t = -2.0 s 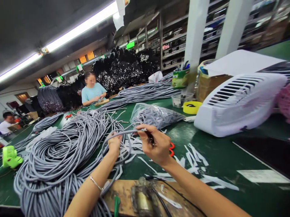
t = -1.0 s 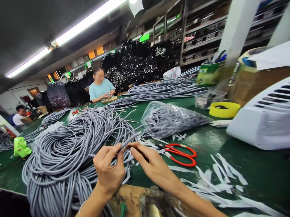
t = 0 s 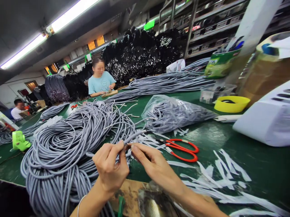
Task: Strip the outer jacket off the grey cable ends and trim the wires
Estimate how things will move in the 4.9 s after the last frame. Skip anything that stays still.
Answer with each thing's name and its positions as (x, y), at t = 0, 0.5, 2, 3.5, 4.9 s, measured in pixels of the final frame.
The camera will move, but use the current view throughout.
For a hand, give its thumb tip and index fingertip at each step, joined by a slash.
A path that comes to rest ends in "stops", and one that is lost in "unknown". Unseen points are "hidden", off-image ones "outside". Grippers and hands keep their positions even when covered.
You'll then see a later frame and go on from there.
grey cable: (126, 142) (128, 142) (147, 154) (148, 152) (132, 144)
black thread snips: (136, 149) (145, 154) (146, 138) (193, 157) (154, 157)
left hand: (121, 146)/(125, 144) (123, 146)/(127, 144) (145, 155)/(147, 171) (140, 153)/(150, 151) (128, 151)/(135, 150)
right hand: (130, 145)/(127, 156) (131, 147)/(126, 148) (135, 137)/(143, 152) (160, 145)/(152, 152) (138, 150)/(129, 151)

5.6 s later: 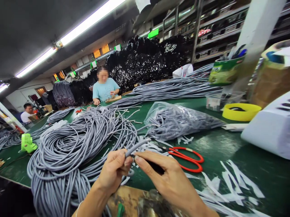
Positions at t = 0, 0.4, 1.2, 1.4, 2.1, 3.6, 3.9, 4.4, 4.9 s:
grey cable: (130, 151) (137, 159) (146, 161) (133, 154) (149, 170) (143, 165) (141, 171) (154, 172) (134, 161)
black thread snips: (152, 165) (176, 155) (165, 152) (158, 171) (140, 149) (140, 150) (161, 208) hidden (152, 162)
left hand: (125, 151)/(121, 165) (133, 160)/(140, 167) (140, 165)/(143, 174) (136, 156)/(141, 163) (157, 187)/(150, 193) (139, 167)/(147, 173) (140, 168)/(143, 182) (144, 176)/(151, 176) (133, 165)/(136, 174)
right hand: (134, 155)/(129, 160) (148, 153)/(146, 155) (139, 144)/(147, 154) (143, 156)/(139, 158) (130, 150)/(130, 159) (130, 146)/(138, 162) (165, 178)/(140, 168) (192, 194)/(170, 182) (137, 150)/(124, 155)

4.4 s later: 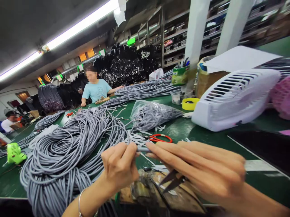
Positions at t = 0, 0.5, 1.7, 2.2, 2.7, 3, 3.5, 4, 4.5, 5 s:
grey cable: (138, 149) (125, 146) hidden hidden (111, 185) (65, 152) (121, 136) stops
black thread snips: (174, 179) (135, 140) hidden hidden (140, 119) (170, 147) (191, 151) stops
left hand: (132, 154)/(137, 154) (124, 148)/(127, 156) unknown
right hand: (159, 155)/(147, 150) (126, 137)/(117, 145) unknown

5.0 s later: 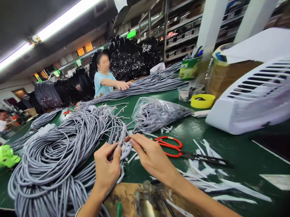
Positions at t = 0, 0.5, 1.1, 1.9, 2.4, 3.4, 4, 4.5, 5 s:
grey cable: (121, 143) (130, 150) (127, 149) (128, 149) (122, 145) (129, 150) (123, 139) (132, 148) (128, 146)
left hand: (119, 146)/(124, 146) (129, 153)/(135, 155) (125, 151)/(129, 148) (128, 153)/(132, 151) (122, 146)/(126, 147) (128, 152)/(132, 149) (124, 146)/(127, 146) (131, 151)/(135, 151) (127, 149)/(130, 146)
right hand: (131, 138)/(125, 143) (130, 143)/(137, 155) (132, 148)/(134, 160) (134, 148)/(132, 157) (135, 149)/(130, 153) (135, 152)/(133, 155) (137, 178)/(130, 181) (137, 140)/(138, 148) (140, 142)/(138, 148)

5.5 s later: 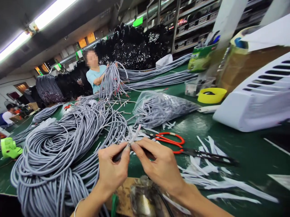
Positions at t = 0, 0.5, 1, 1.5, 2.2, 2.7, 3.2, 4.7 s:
grey cable: (129, 143) (122, 139) (128, 142) (130, 145) (131, 148) (126, 142) (128, 142) (126, 145)
left hand: (128, 148)/(133, 147) (122, 138)/(129, 143) (127, 144)/(131, 145) (126, 148)/(131, 142) (128, 153)/(131, 144) (122, 148)/(126, 139) (124, 150)/(128, 141) (124, 148)/(130, 149)
right hand: (134, 143)/(132, 152) (135, 148)/(133, 156) (135, 143)/(132, 149) (135, 143)/(136, 154) (138, 152)/(134, 154) (138, 144)/(135, 148) (137, 145)/(135, 149) (136, 147)/(134, 151)

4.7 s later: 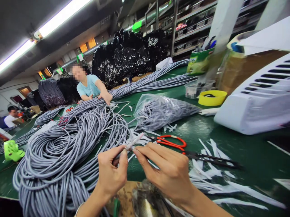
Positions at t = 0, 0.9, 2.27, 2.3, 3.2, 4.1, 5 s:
grey cable: (127, 148) (131, 148) (130, 148) (130, 148) (107, 134) (122, 147) (130, 150)
left hand: (126, 150)/(132, 152) (130, 152)/(135, 154) (131, 149)/(134, 152) (132, 148)/(134, 151) (111, 135)/(113, 144) (121, 151)/(123, 154) (125, 153)/(130, 155)
right hand: (137, 149)/(135, 153) (135, 147)/(137, 162) (138, 153)/(134, 159) (138, 153)/(133, 159) unknown

